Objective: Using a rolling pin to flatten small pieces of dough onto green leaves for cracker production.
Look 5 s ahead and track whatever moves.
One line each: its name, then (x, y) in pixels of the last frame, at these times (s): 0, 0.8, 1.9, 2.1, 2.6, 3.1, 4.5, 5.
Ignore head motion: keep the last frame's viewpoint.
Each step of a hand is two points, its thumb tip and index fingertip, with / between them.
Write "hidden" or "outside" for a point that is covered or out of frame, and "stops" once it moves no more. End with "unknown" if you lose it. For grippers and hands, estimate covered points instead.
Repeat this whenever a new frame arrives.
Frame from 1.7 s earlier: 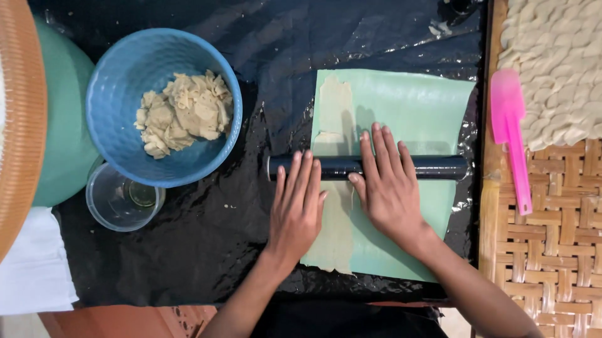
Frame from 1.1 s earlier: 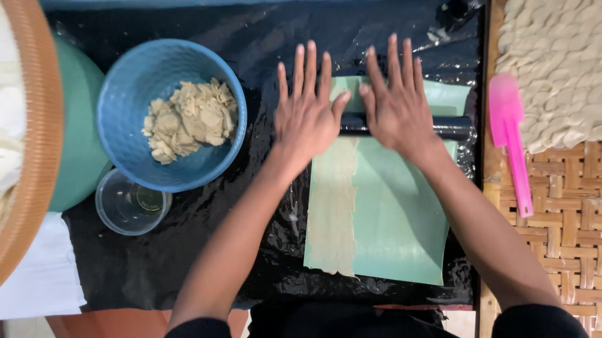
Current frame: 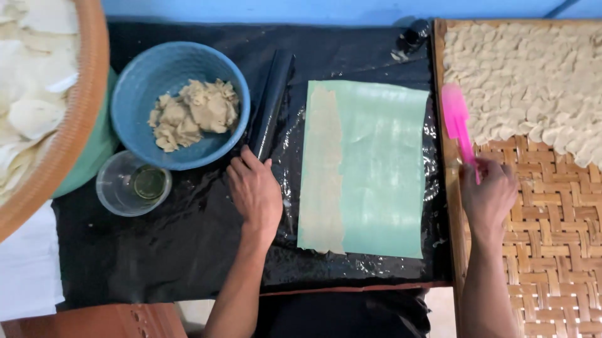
black rolling pin: (270, 111) (265, 125) stops
pink spatula: (462, 133) (306, 139) (187, 130) (195, 134) (193, 138) (197, 139) (180, 154) (186, 126)
small piece of dough: hidden hidden hidden hidden hidden hidden (259, 90) (356, 94)
left hand: (269, 158)/(242, 145) (322, 165)/(315, 158) (209, 128)/(205, 129) (216, 123)/(212, 125) (214, 112)/(206, 131) (208, 112)/(204, 134) (188, 137)/(182, 144) (221, 123)/(207, 104)
right hand: (467, 165)/(477, 161) (324, 195)/(329, 181) (229, 136)/(243, 95) (232, 137)/(241, 95) (230, 135)/(243, 92) (231, 134)/(249, 94) (277, 95)/(258, 82) (372, 108)/(357, 87)

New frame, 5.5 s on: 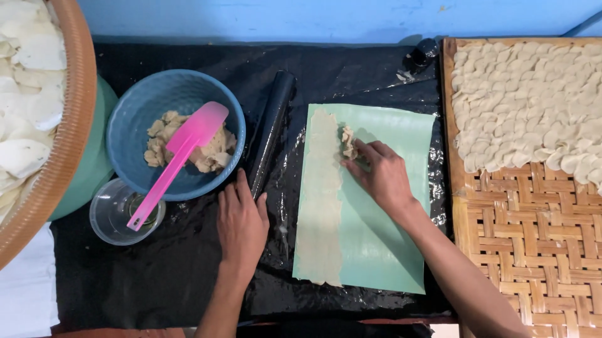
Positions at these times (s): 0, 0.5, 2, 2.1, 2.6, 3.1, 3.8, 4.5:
black rolling pin: (267, 143) (302, 133) (344, 171) (346, 176) (344, 176) (343, 144) (345, 184) (344, 160)
left hand: (262, 194)/(240, 171) (283, 192)/(259, 169) (323, 197)/(313, 159) (320, 206)/(314, 171) (324, 188)/(320, 163) (334, 151)/(316, 110) (327, 221)/(319, 186) (332, 174)/(324, 143)
right hand: (347, 162)/(357, 142) (366, 153)/(369, 135) (375, 177)/(394, 141) (378, 189)/(395, 156) (385, 177)/(394, 156) (373, 125)/(382, 93) (381, 216)/(388, 183) (373, 142)/(387, 116)

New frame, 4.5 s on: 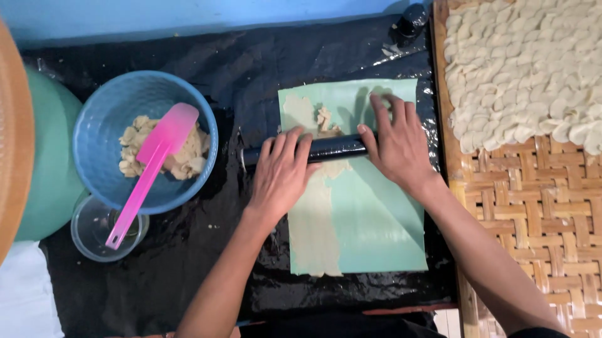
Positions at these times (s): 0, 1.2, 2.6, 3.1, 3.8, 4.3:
black rolling pin: (333, 148) (334, 196) (335, 209) (332, 148) (333, 181) (331, 160)
small piece of dough: (326, 125) (326, 125) (332, 155) (329, 146) stops
left hand: (319, 166)/(308, 133) (312, 214)/(308, 189) (313, 224)/(311, 197) (310, 164)/(311, 129) (310, 211)/(308, 182) (312, 176)/(309, 150)
right hand: (360, 128)/(374, 97) (380, 175)/(384, 150) (342, 164)/(345, 147) (368, 125)/(375, 111) (379, 196)/(377, 168) (365, 162)/(372, 129)

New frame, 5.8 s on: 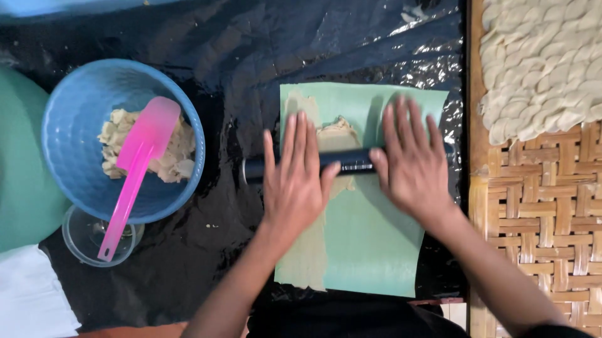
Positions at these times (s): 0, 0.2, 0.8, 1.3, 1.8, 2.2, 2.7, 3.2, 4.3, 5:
black rolling pin: (346, 162) (346, 143) (346, 199) (347, 217) (350, 176) (349, 192) (351, 222) (348, 207) (355, 182) (354, 138)
green leaf sheet: (356, 188) (356, 188) (356, 188) (356, 188) (356, 188) (356, 188) (356, 188) (351, 214) (359, 208) (359, 208)
left hand: (338, 164)/(308, 122) (335, 110)/(304, 64) (327, 225)/(308, 188) (319, 233)/(313, 208) (331, 158)/(304, 115) (329, 192)/(305, 150) (302, 232)/(313, 205) (309, 222)/(310, 199) (319, 202)/(302, 162) (316, 109)/(295, 69)
right hand: (373, 149)/(391, 106) (376, 103)/(389, 57) (374, 221)/(387, 187) (377, 227)/(383, 201) (370, 154)/(384, 110) (367, 192)/(387, 150) (380, 224)/(386, 190) (383, 144)/(373, 112) (360, 190)/(379, 146) (349, 106)/(353, 68)

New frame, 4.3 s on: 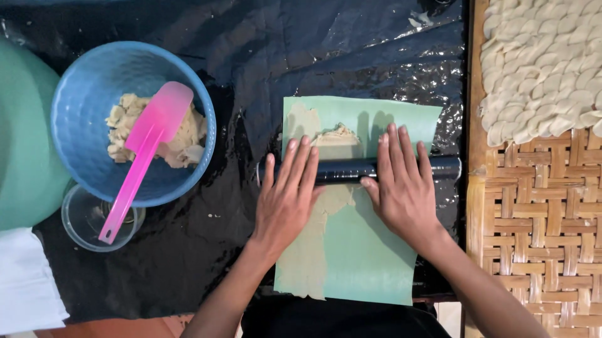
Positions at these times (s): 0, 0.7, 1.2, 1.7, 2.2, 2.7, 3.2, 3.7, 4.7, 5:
black rolling pin: (359, 171) (360, 128) (362, 121) (361, 141) (356, 131) (353, 110) (353, 131) (354, 182) (351, 154) (352, 161)
left hand: (323, 189)/(308, 149) (325, 98)/(306, 58) (324, 79)/(300, 36) (320, 159)/(320, 117) (314, 151)/(316, 118) (320, 99)/(303, 66) (323, 139)/(303, 95) (321, 212)/(312, 183) (339, 128)/(313, 85) (335, 146)/(311, 105)
right hand: (364, 179)/(385, 136) (357, 96)/(362, 60) (352, 85)/(359, 79) (375, 88)/(375, 89) (370, 131)/(378, 96) (368, 83)/(364, 56) (371, 122)/(388, 79) (377, 217)/(386, 180) (375, 85)/(390, 52) (374, 107)/(391, 68)

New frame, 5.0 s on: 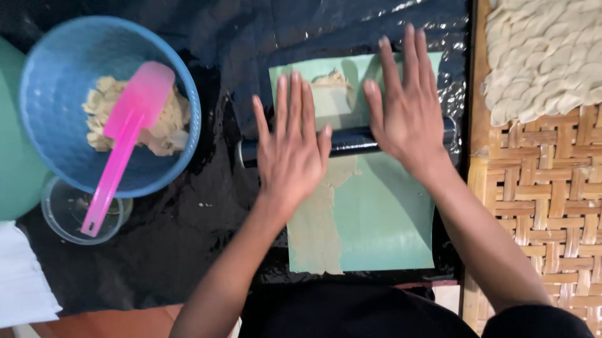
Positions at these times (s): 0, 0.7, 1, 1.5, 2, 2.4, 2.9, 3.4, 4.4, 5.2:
black rolling pin: (346, 142) (352, 209) (349, 204) (327, 145) (329, 122) (332, 109) (333, 132) (331, 104) (330, 81) (317, 34)
left hand: (328, 127)/(301, 82) (323, 239)/(317, 212) (317, 217)/(318, 190) (301, 169)/(297, 138) (314, 139)/(286, 99) (310, 76)/(277, 32) (313, 151)/(295, 112) (307, 82)/(278, 50) (300, 67)/(273, 52) (283, 60)/(274, 12)
right hand: (370, 83)/(388, 38) (383, 227)/(393, 188) (388, 105)/(390, 72) (372, 114)/(368, 85) (350, 105)/(350, 67) (343, 55)/(343, 14) (349, 105)/(358, 63) (343, 72)/(348, 38) outside (355, 39)/outside

